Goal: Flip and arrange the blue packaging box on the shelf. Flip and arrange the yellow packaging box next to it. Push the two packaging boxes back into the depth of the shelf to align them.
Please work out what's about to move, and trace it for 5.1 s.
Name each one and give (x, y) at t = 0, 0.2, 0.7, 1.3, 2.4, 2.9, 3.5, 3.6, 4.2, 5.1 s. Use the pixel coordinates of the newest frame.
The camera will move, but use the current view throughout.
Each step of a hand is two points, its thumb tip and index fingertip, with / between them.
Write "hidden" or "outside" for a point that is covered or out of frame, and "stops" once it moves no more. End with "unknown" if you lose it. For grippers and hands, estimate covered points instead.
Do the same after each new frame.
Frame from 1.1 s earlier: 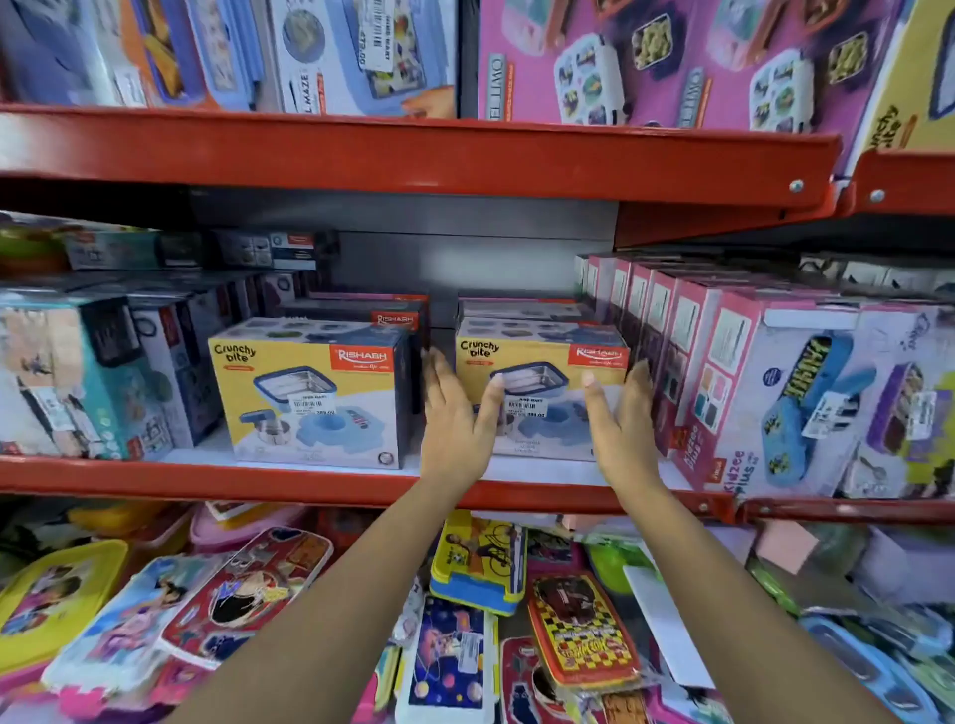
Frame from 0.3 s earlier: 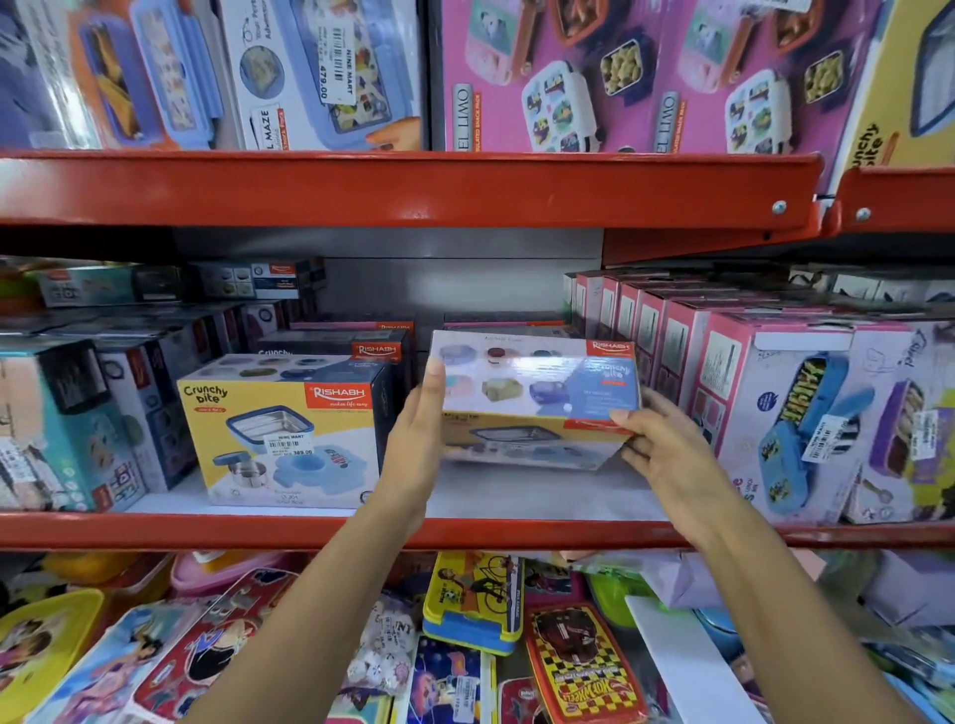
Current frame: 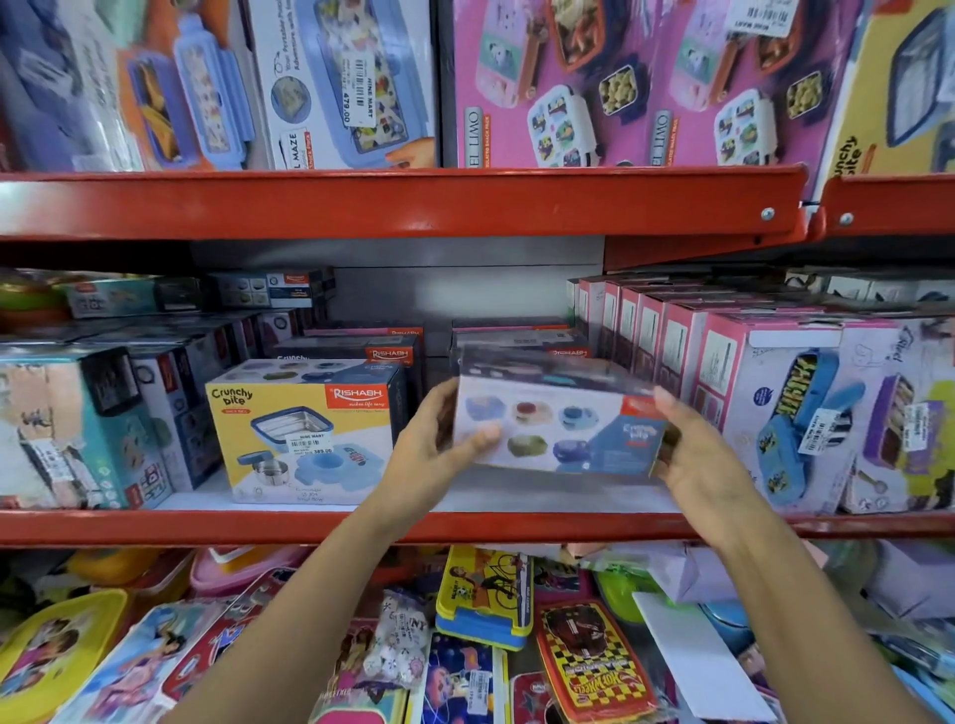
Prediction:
Crunchy Bite lunchbox carton: (560, 413) (558, 407) (536, 413) stops
Crunchy Bite lunchbox carton: (306, 431) (306, 431) (306, 431) (306, 431) (302, 434) (278, 412) (264, 440) (269, 420) (308, 415) (314, 425)
left hand: (500, 431)/(477, 386) (508, 445)/(475, 380) (493, 465)/(459, 417) (488, 463)/(454, 426) (244, 461)/(193, 410) (124, 397)/(207, 400) (171, 448)/(188, 430) (176, 469)/(170, 400) (247, 451)/(218, 389) (265, 421)/(253, 404)
right hand: (641, 404)/(630, 390) (627, 422)/(640, 387) (592, 458)/(612, 407) (583, 452)/(616, 415) (351, 391)/(381, 419) (356, 410)/(364, 417) (300, 460)/(340, 395) (319, 441)/(343, 393) (348, 450)/(379, 416) (355, 414)/(400, 401)

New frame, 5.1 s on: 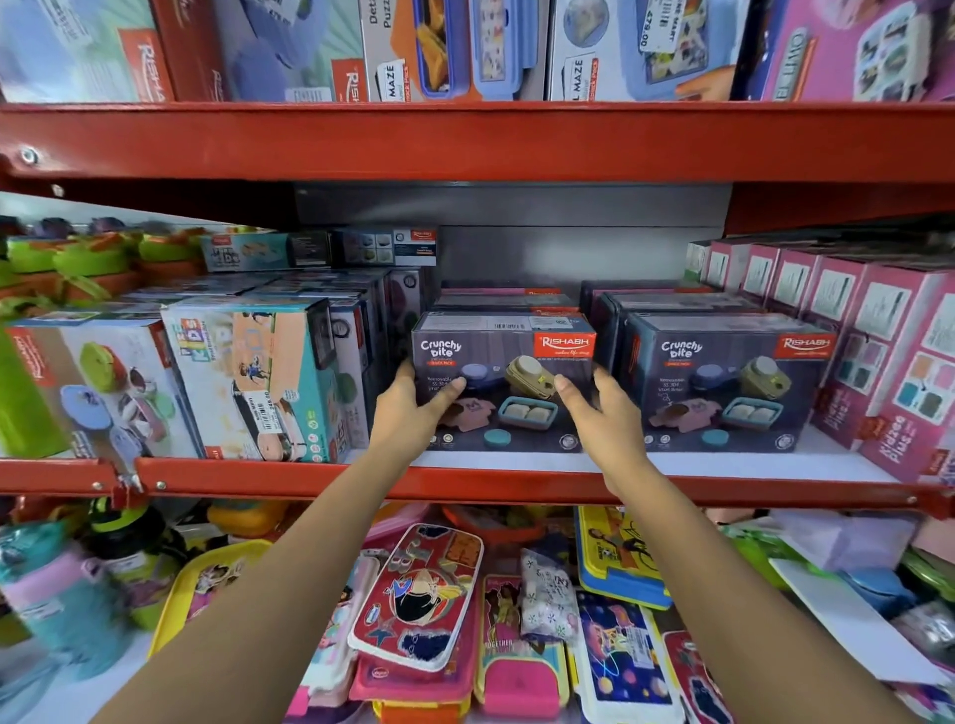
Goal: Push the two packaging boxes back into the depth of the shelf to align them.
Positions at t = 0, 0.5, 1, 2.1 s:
Crunchy Bite lunchbox carton: (503, 384) (514, 398) (512, 400) (530, 404)
left hand: (460, 378)/(432, 361) (463, 396)/(432, 377) (465, 413)/(413, 383) (719, 378)/(641, 356)
right hand: (558, 373)/(583, 362) (580, 394)/(592, 395) (585, 424)/(606, 403) (791, 387)/(837, 344)

